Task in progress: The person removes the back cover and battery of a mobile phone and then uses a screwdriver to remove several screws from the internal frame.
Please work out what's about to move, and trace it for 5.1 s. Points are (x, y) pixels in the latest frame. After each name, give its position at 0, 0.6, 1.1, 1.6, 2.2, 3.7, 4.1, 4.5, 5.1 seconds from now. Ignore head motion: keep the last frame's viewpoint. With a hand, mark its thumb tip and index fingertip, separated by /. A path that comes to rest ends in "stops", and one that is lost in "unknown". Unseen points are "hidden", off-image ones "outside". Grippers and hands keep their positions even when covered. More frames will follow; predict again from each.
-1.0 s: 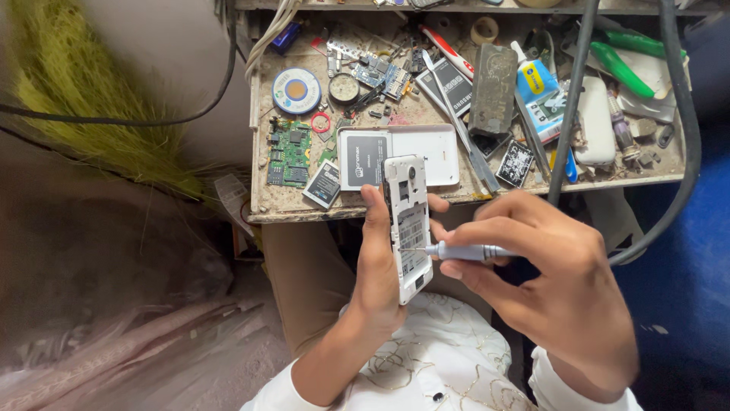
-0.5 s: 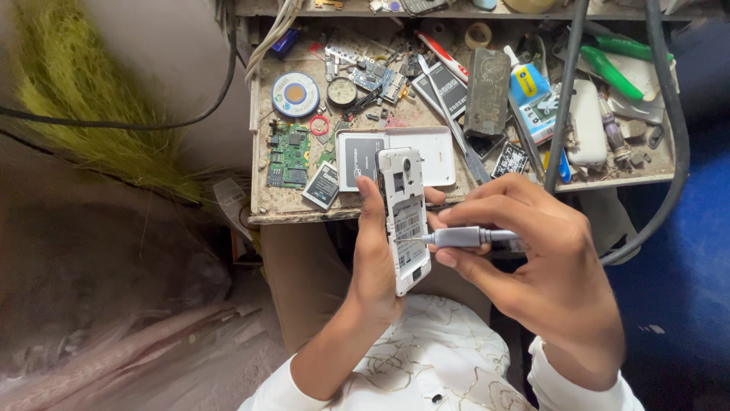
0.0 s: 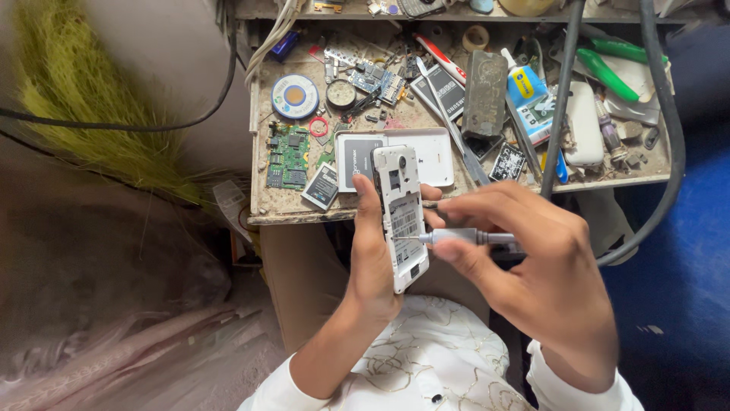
gray precision screwdriver: (460, 237) (458, 244) (456, 241) (457, 243) (456, 243) (461, 245) (462, 246) (461, 245) (461, 252)
left hand: (352, 180)/(430, 194) (352, 181)/(430, 193) (350, 182)/(429, 192) (353, 185)/(428, 193) (354, 184)/(431, 196) (357, 186)/(437, 200) (358, 186)/(438, 201) (358, 186)/(437, 199) (395, 188)/(437, 198)
right hand: (446, 243)/(452, 208) (434, 251)/(445, 209) (429, 254)/(444, 205) (430, 256)/(444, 197) (432, 256)/(444, 188) (442, 269)/(454, 229) (443, 268)/(455, 228) (444, 257)/(450, 226) (442, 266)/(448, 237)

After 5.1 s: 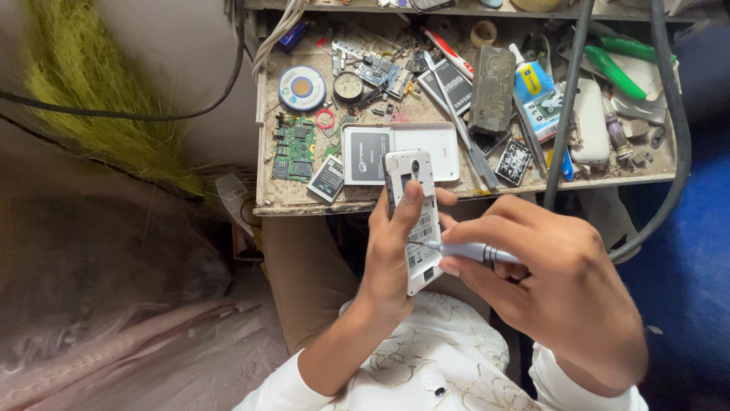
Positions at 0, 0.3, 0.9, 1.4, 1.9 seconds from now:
gray precision screwdriver: (469, 251) (470, 250) (459, 258) (483, 224) (487, 205)
left hand: (403, 186)/(444, 197) (395, 185)/(445, 197) (380, 186)/(452, 198) (359, 185)/(448, 191) (342, 186)/(429, 177)
right hand: (450, 265)/(456, 236) (449, 263)/(458, 233) (427, 280)/(436, 239) (463, 234)/(457, 201) (461, 214)/(451, 185)

